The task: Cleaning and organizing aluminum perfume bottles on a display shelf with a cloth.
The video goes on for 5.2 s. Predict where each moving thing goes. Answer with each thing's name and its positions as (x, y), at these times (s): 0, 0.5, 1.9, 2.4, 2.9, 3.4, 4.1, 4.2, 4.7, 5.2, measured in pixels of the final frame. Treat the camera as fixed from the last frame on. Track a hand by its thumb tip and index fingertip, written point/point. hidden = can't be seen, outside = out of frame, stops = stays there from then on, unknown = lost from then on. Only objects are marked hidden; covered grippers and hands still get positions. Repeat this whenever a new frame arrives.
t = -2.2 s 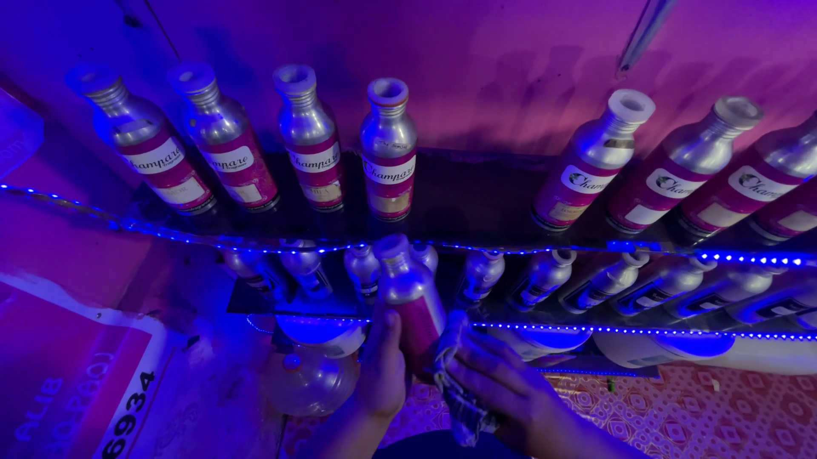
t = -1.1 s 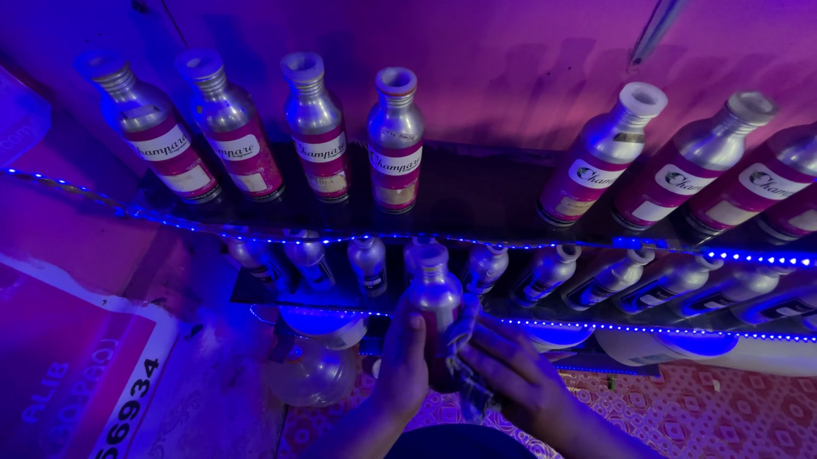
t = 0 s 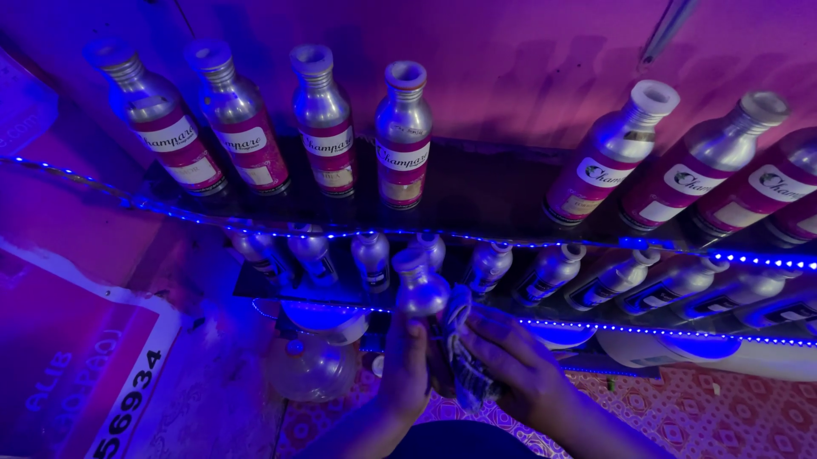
aluminum perfume bottle with magenta label: (425, 319) (446, 327) (424, 320) (442, 325) (440, 329) (430, 338) (469, 347) (470, 350) (467, 359) (469, 349)
striped cleaning cloth: (465, 353) (476, 351) (509, 356) (536, 344) (495, 336) (489, 344) (527, 321) (517, 352) stops
left hand: (414, 330)/(425, 293) (421, 325)/(442, 297) (377, 300)/(432, 293) (401, 302)/(456, 299) (415, 332)/(443, 298) (395, 324)/(435, 290) (459, 357)/(465, 311) (459, 345)/(465, 308) (459, 350)/(470, 317) (452, 342)/(464, 314)
right hand: (476, 377)/(467, 332) (486, 366)/(476, 324) (521, 388)/(519, 344) (558, 354)/(547, 328) (504, 364)/(500, 326) (487, 367)/(479, 331) (508, 345)/(520, 306) (504, 355)/(519, 321) (497, 366)/(513, 329) (496, 371)/(509, 331)

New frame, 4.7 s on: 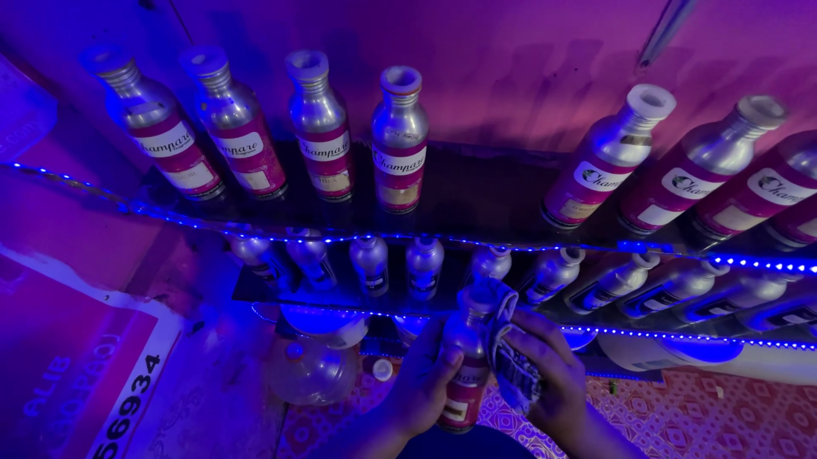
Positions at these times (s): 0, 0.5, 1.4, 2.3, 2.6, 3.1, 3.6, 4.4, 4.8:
aluminum perfume bottle with magenta label: (466, 360) (468, 350) (466, 349) (461, 340) (460, 343) (457, 338) (471, 350) (437, 327) (464, 350)
striped cleaning cloth: (512, 354) (517, 350) (519, 350) (516, 349) (517, 350) (512, 351) (524, 347) (481, 365) (510, 345)
left hand: (458, 351)/(469, 317) (451, 342)/(464, 314) (481, 376)/(450, 315) (460, 358)/(458, 303) (480, 377)/(446, 313) (479, 370)/(446, 295) (475, 385)/(466, 313) (427, 326)/(439, 299) (473, 390)/(450, 296)
right hand: (496, 367)/(512, 330) (495, 371)/(509, 332) (505, 364)/(515, 322) (504, 363)/(512, 321) (510, 364)/(512, 318) (495, 364)/(503, 315) (516, 362)/(505, 318) (470, 390)/(472, 351) (499, 346)/(486, 320)

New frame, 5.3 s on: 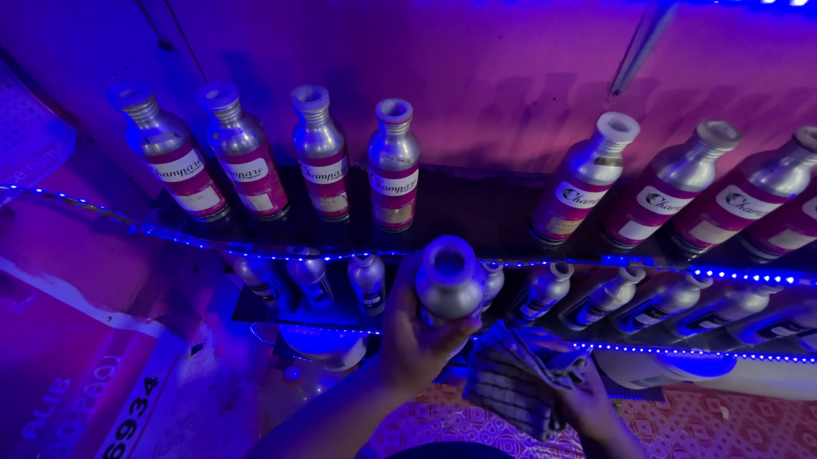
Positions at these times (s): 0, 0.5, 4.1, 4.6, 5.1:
aluminum perfume bottle with magenta label: (448, 288) (500, 187) (473, 173) stops
aluminum perfume bottle with magenta label: (393, 170) (393, 170) (393, 170) (390, 159) (408, 301)
striped cleaning cloth: (521, 379) (491, 319) hidden hidden (535, 413)
left hand: (477, 324)/(436, 248) (513, 204)/(487, 140) (414, 207)/(360, 135) (408, 198)/(360, 136) (422, 338)/(368, 257)
right hand: (543, 375)/(526, 342) (509, 335)/(502, 246) unknown

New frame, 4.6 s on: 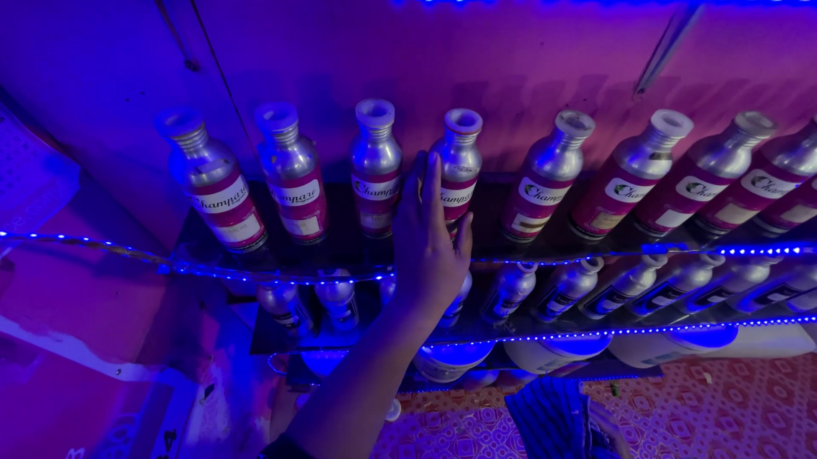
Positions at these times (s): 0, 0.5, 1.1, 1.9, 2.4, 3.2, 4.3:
aluminum perfume bottle with magenta label: (454, 179) (516, 324) (461, 374) (430, 428) (444, 399) (392, 346) (431, 361)
striped cleaning cloth: hidden (601, 416) (515, 365) (492, 370) (496, 383) (452, 427) (467, 386)
left hand: (471, 216)/(432, 158) (529, 360)/(484, 285) (482, 423)/(434, 351) outside/(402, 389) (456, 449)/(418, 352) (401, 380)/(380, 326) (424, 386)/(416, 328)

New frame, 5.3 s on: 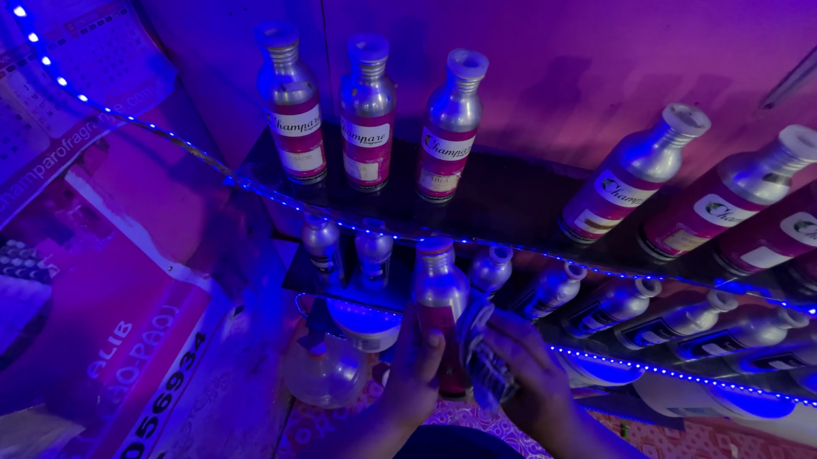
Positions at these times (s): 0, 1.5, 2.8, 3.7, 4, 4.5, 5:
aluminum perfume bottle with magenta label: (440, 316) (418, 314) (463, 335) (420, 315) (404, 302) (391, 303) (419, 309)
striped cleaning cloth: (483, 357) (450, 365) (490, 355) (457, 362) (448, 382) (445, 386) (448, 355)
left hand: (431, 335)/(431, 298) (409, 336)/(410, 285) (462, 358)/(454, 298) (404, 324)/(422, 293) (375, 316)/(405, 298) (363, 308)/(405, 288) (386, 311)/(411, 286)
right hand: (480, 378)/(483, 332) (462, 390)/(453, 344) (492, 370)/(493, 325) (463, 387)/(457, 346) (467, 413)/(442, 375) (466, 413)/(442, 374) (463, 382)/(446, 343)

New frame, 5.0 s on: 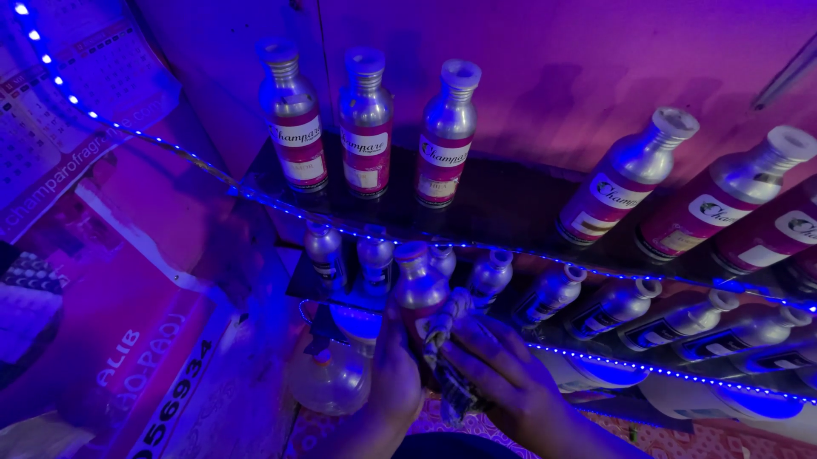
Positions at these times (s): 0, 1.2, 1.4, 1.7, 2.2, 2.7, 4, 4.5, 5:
aluminum perfume bottle with magenta label: (423, 312) (460, 336) (462, 334) (455, 338) (398, 305) (432, 321) (434, 335) (431, 329) (441, 345)
striped cleaning cloth: (451, 357) (488, 350) (471, 348) (498, 348) (450, 387) (463, 360) (461, 353) (462, 358) (481, 352)
left hand: (389, 314)/(414, 289) (442, 337)/(448, 302) (446, 338)/(447, 298) (424, 328)/(445, 301) (358, 296)/(404, 285) (399, 322)/(423, 294) (401, 328)/(428, 309) (392, 321)/(426, 309) (421, 355)/(445, 305)
right hand: (465, 384)/(448, 346) (485, 362)/(486, 314) (480, 377)/(469, 330) (482, 366)/(491, 318) (463, 408)/(446, 363) (472, 382)/(459, 341) (465, 380)/(452, 339) (469, 381)/(453, 342) (469, 369)/(469, 325)

